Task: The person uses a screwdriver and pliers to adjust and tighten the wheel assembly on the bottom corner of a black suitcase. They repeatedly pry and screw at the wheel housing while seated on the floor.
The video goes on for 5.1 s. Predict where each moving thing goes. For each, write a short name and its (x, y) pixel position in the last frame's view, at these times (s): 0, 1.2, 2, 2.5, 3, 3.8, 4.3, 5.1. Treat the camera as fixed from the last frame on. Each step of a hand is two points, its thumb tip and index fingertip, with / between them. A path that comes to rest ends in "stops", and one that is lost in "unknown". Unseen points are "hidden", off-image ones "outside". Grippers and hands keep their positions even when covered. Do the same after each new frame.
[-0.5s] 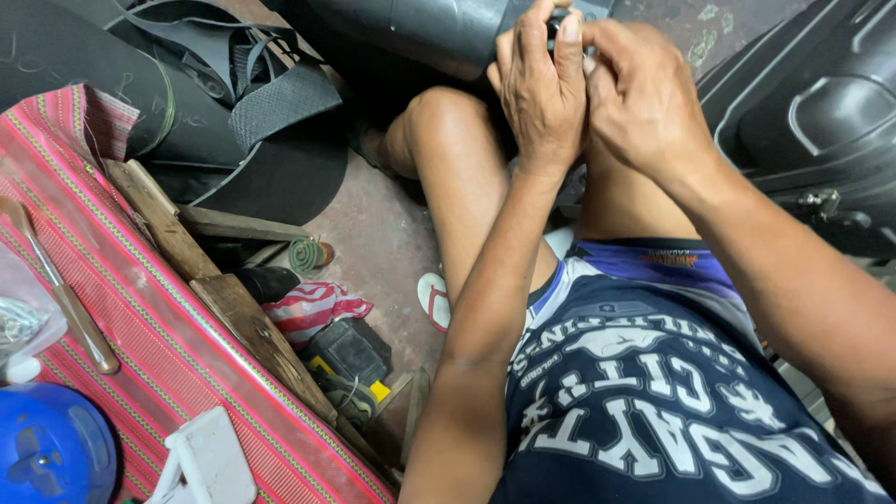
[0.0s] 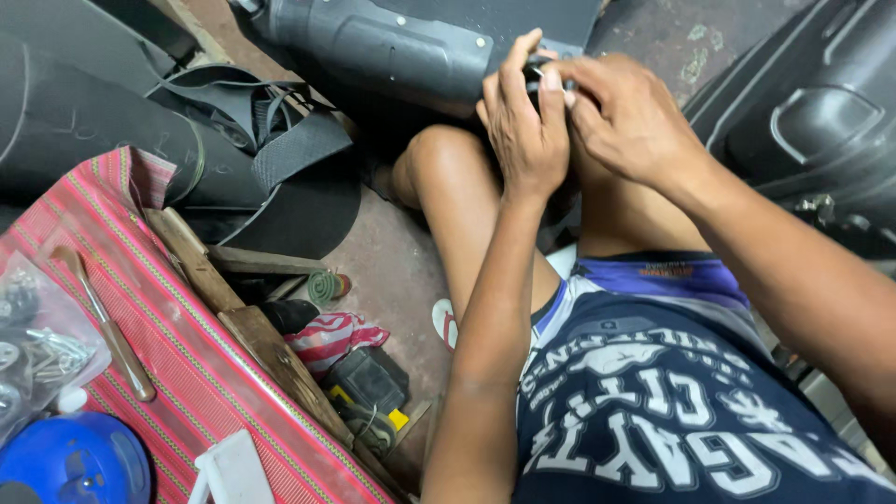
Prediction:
red-handled screwdriver: hidden (568, 111) (619, 125) (611, 116) (587, 113) (602, 122) (605, 121) hidden
black suitcase caster wheel: (538, 80) (533, 89) (544, 90) (561, 88) (565, 112) (554, 114) (548, 114) hidden
left hand: (550, 77)/(529, 41) (550, 80)/(532, 48) (563, 95)/(523, 61) (549, 67)/(548, 62) (543, 63)/(553, 81) (530, 69)/(535, 55) (529, 63)/(533, 86) (508, 71)/(501, 69)
right hand: (570, 99)/(552, 70) (576, 122)/(558, 82) (606, 126)/(588, 97) (605, 125)/(586, 86) (613, 126)/(564, 103) (606, 124)/(572, 85) (599, 125)/(568, 94) (558, 126)/(551, 66)

